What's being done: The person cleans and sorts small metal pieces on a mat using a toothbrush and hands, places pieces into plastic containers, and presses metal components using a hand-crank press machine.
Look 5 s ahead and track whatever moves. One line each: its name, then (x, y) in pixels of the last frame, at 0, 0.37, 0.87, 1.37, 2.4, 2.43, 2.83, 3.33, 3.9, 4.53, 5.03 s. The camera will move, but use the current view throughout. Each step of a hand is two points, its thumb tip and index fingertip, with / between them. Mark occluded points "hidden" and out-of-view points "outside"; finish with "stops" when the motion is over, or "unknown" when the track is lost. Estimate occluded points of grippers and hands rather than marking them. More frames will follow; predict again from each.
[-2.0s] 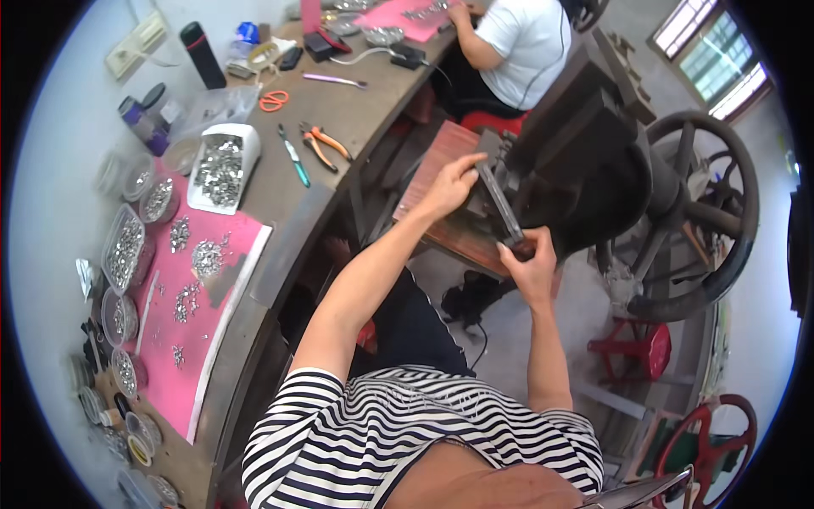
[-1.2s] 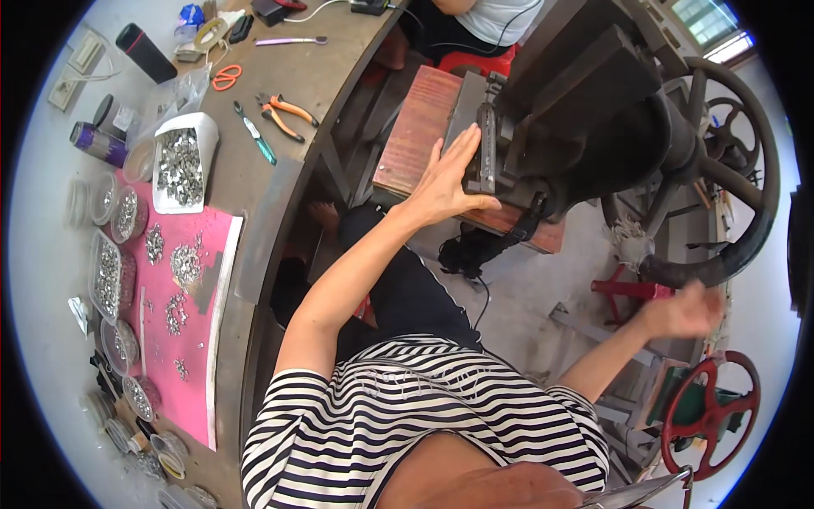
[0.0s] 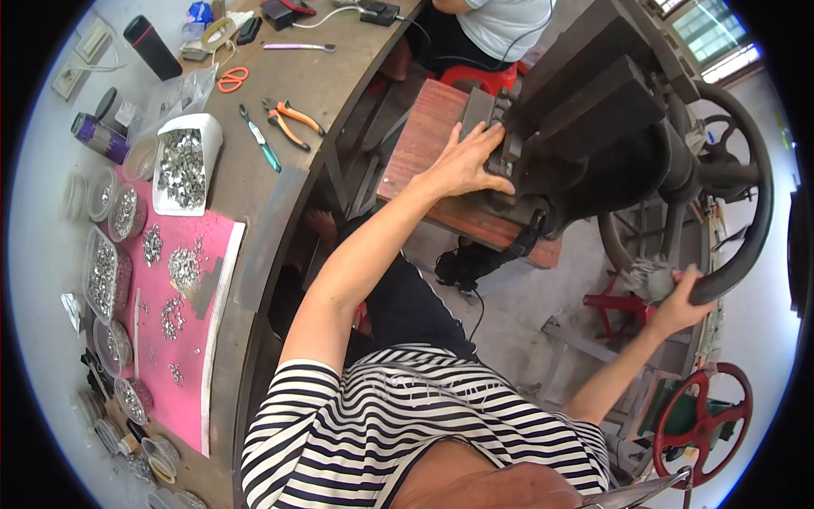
teal and white toothbrush: (259, 139) (259, 139) (259, 139) (259, 139) (234, 173) (226, 200) (168, 323) (168, 312) (163, 308) (159, 303) (168, 342)
black press handwheel: (691, 186) (688, 196) (682, 188) (680, 214) hidden hidden hidden hidden hidden hidden hidden
left hand: (509, 189)/(499, 124) (509, 194)/(500, 131) (492, 194)/(479, 134) (392, 222)/(392, 212) (191, 352)/(170, 358) (193, 351)/(171, 356) (157, 357)/(154, 353) (163, 357)/(161, 357) (178, 350)/(161, 340) (170, 317)/(149, 317) (175, 359)/(152, 362)
right hand: (698, 263)/(703, 268) (757, 180)/(755, 188) (749, 222)/(761, 216) (706, 204)/(724, 173) (267, 174)/(246, 163) (255, 196)/(233, 187) (196, 310)/(179, 310) (190, 304)/(182, 298) (178, 305)/(170, 295) (179, 298)/(170, 289) (187, 343)/(171, 334)

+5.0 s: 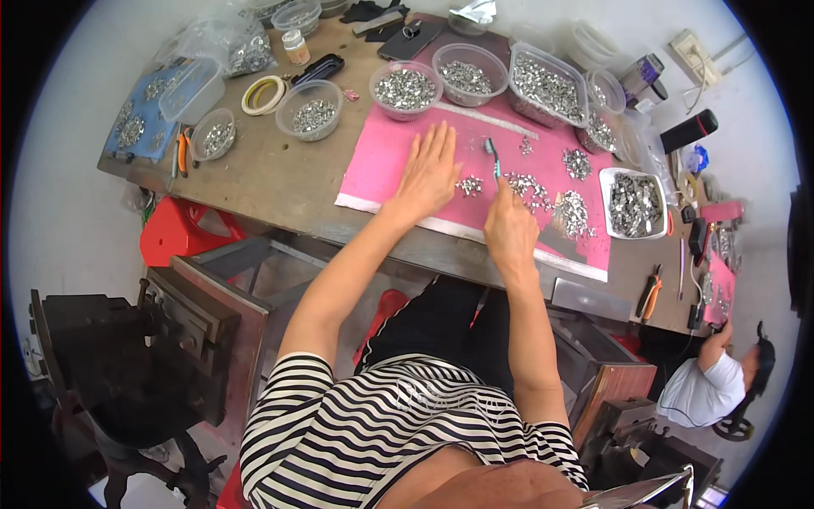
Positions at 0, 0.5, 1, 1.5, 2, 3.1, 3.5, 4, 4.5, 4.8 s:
teal and white toothbrush: (499, 176) (493, 166) (501, 152) (488, 171) (500, 164) (543, 211) (545, 206) (523, 203) (494, 168) (496, 160)
left hand: (465, 172)/(454, 133) (471, 159)/(462, 117) (470, 154)/(463, 104) (463, 155)/(463, 110) (465, 155)/(469, 118) (466, 146)/(467, 141) (361, 94)/(358, 89) (359, 108)/(362, 101) (461, 172)/(455, 139) (466, 160)/(464, 125)
right hand: (498, 202)/(505, 180) (493, 191)/(500, 172) (497, 180)/(502, 159) (491, 199)/(496, 179) (502, 195)/(505, 172) (540, 244)/(549, 225) (543, 245)/(551, 225) (530, 235)/(536, 215) (498, 191)/(501, 174) (500, 186)/(502, 170)

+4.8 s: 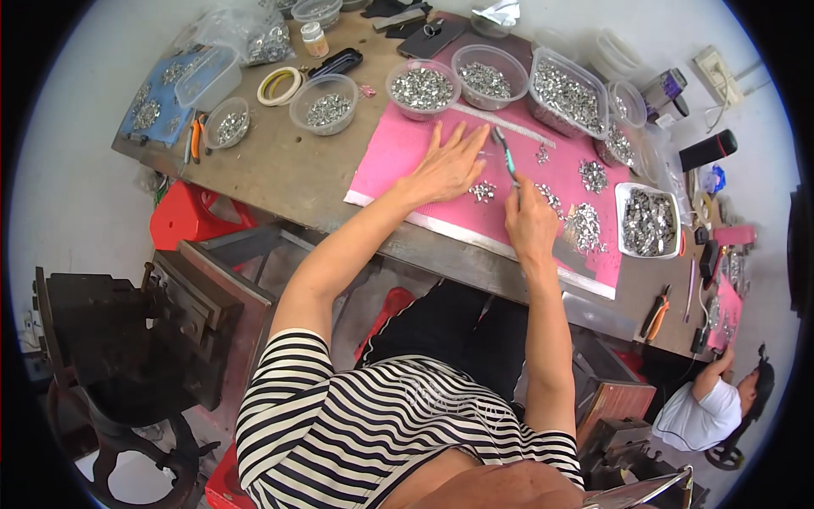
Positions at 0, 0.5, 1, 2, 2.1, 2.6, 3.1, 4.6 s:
teal and white toothbrush: (511, 167) (508, 189) (545, 219) (545, 224) (545, 223) (547, 219) (523, 196) (534, 221)
left hand: (482, 164)/(482, 128) (473, 159)/(476, 142) (479, 156)/(486, 150) (479, 158)/(478, 150) (475, 152)/(472, 144) (312, 99)/(309, 97) (460, 161)/(459, 149) (477, 161)/(478, 153)
right hand: (514, 193)/(517, 176) (513, 212)/(517, 195) (542, 252)/(549, 235) (539, 258)/(550, 241) (539, 256)/(550, 239) (544, 258)/(551, 242) (524, 223)/(530, 206) (532, 255)/(540, 238)

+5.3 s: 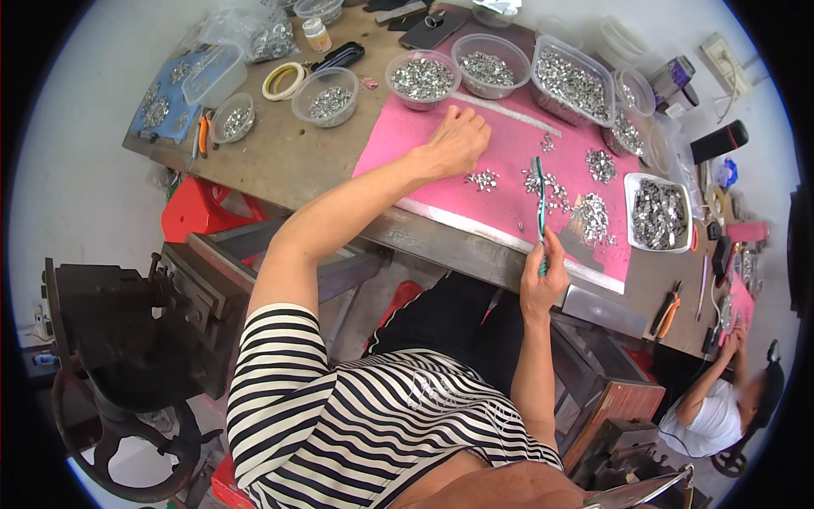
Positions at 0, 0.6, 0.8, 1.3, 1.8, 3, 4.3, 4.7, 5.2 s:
teal and white toothbrush: (542, 211) (541, 212) (543, 210) (541, 212) (541, 212) (541, 212) (536, 211) (539, 188) (464, 156)
left hand: (480, 146)/(481, 139) (331, 82)/(331, 79) (441, 136)/(439, 129) (474, 155)/(474, 145) (473, 154)/(473, 147) (471, 159)/(469, 151) (470, 158)/(469, 152) (331, 93)/(330, 83) (358, 194)/(354, 191)
right hand: (539, 246)/(548, 229) (539, 245)/(549, 227) (541, 244)/(549, 227) (537, 247)/(547, 229) (537, 247)/(547, 229) (538, 247)/(547, 229) (535, 245)/(544, 228) (542, 218)/(547, 199) (478, 182)/(479, 163)

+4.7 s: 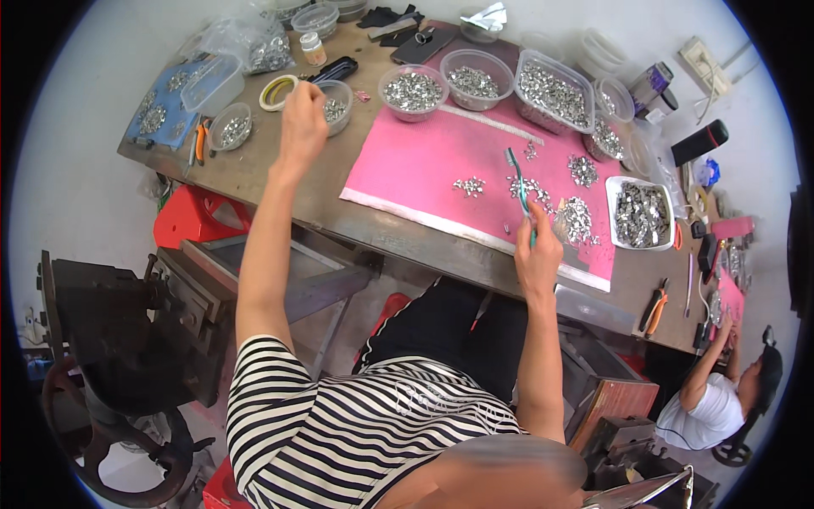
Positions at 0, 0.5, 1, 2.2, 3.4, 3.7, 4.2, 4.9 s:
teal and white toothbrush: (523, 193) (451, 164) (524, 146) (401, 159) (284, 284) (369, 189) (319, 197) (284, 243)
left hand: (327, 104)/(326, 96) (351, 201)/(347, 198) (376, 217)/(371, 210) (420, 275)/(420, 280) (471, 383)/(470, 393) stops
right hand: (527, 221)/(531, 203) (465, 188)/(466, 171) (516, 164)/(521, 156) (402, 186)/(399, 171) (318, 302)/(296, 279) (380, 225)/(372, 197) (346, 220)/(342, 208) (319, 251)/(313, 231)

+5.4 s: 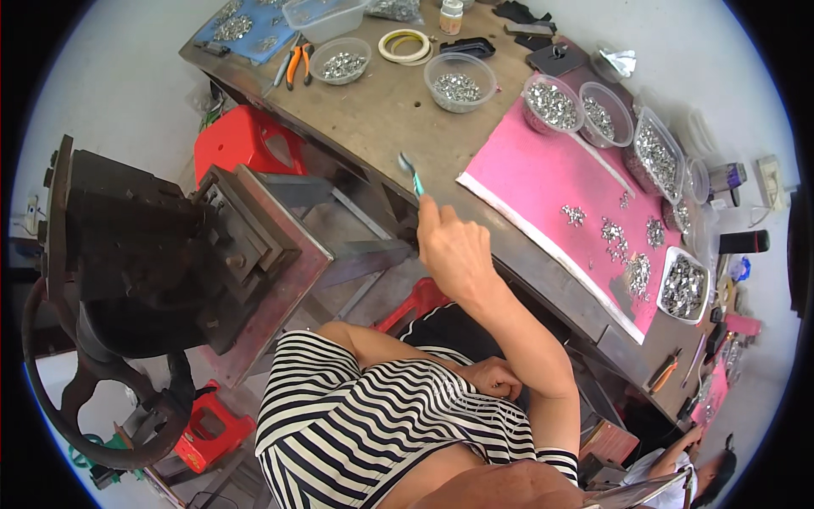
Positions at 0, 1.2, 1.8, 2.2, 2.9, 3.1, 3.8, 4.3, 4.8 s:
teal and white toothbrush: (418, 187) (549, 232) (537, 221) (506, 183) (557, 273) (584, 276) (581, 299) (586, 326) (589, 324)
left hand: (506, 386)/(507, 395) (467, 153)/(467, 149) (461, 93)/(467, 74) (504, 376)/(508, 373) (515, 415)/(518, 405) (522, 421)/(524, 412) (515, 424)/(517, 421) (530, 418)/(534, 414) (582, 261)/(585, 256)
right hand: (442, 223)/(447, 192) (551, 267)/(555, 249) (542, 255)/(549, 237) (497, 226)/(499, 211) (551, 301)/(562, 287) (573, 302)/(582, 289) (577, 334)/(588, 319) (573, 348)/(585, 340) (576, 347)/(586, 339)

